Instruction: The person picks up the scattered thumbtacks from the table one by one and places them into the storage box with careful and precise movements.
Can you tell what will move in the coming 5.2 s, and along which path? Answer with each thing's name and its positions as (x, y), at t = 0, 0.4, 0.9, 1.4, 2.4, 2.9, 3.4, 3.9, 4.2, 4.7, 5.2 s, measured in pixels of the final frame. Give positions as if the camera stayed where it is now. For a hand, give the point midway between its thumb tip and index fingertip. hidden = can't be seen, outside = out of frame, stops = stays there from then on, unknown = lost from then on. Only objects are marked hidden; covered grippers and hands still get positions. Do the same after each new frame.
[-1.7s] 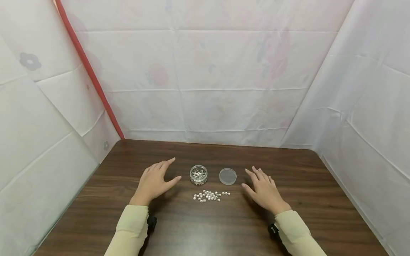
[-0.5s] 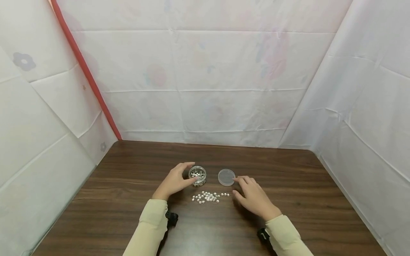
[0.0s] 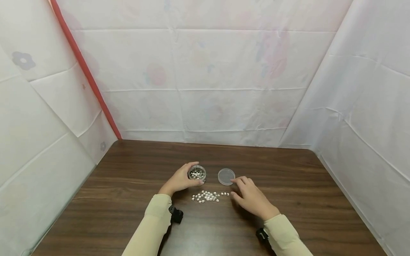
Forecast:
silver thumbtack: (227, 194) (227, 194) (227, 194) (228, 194) (229, 192) (227, 192) (218, 179) (210, 173) (206, 172) (205, 173) hidden
right hand: (226, 187) (223, 193) (222, 195) (222, 195) (225, 194) (222, 192) (213, 180) (205, 175) (201, 174) (200, 173) (208, 177)

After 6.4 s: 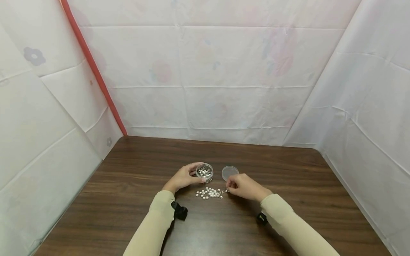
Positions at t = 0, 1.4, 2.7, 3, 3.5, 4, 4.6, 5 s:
silver thumbtack: hidden (229, 189) (215, 172) (213, 170) (209, 170) (209, 170) hidden hidden

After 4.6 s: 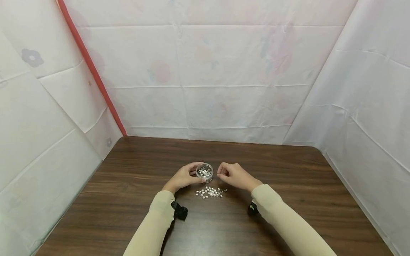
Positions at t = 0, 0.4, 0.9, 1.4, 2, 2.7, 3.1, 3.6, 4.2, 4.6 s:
silver thumbtack: (226, 190) (226, 190) (226, 190) (226, 190) (226, 190) (226, 190) (226, 187) (226, 186) (223, 179) (218, 171)
right hand: (213, 176) (218, 182) (220, 189) (220, 191) (220, 191) (221, 190) (221, 187) (220, 186) (218, 180) (213, 173)

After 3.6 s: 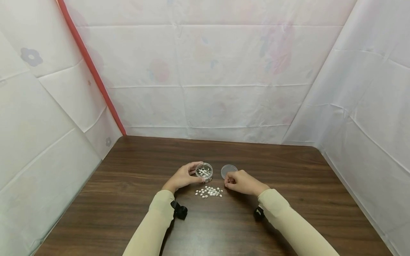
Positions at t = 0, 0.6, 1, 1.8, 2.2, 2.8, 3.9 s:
silver thumbtack: (226, 186) (222, 179) (218, 171) (206, 168) (204, 168) (203, 169) hidden
right hand: (220, 186) (217, 180) (212, 172) (201, 169) (199, 170) (198, 170) (210, 179)

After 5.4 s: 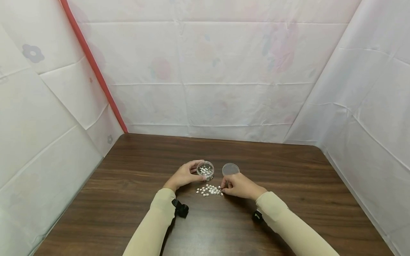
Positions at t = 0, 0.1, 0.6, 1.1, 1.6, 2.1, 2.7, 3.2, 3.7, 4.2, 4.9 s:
silver thumbtack: (222, 189) (222, 189) (222, 189) (223, 189) (222, 186) (221, 182) (216, 173) (211, 170) (210, 169) (210, 169) hidden
right hand: (217, 190) (217, 191) (218, 190) (218, 190) (219, 187) (217, 183) (211, 175) (206, 171) (204, 170) (204, 171) (210, 173)

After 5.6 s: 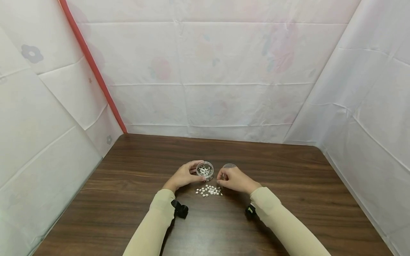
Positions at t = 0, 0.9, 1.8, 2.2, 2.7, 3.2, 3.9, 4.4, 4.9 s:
silver thumbtack: (218, 188) (218, 187) (218, 186) (219, 185) (218, 183) (214, 173) (209, 169) stops
right hand: (212, 182) (213, 187) (213, 186) (213, 186) (213, 183) (209, 175) (203, 171) stops

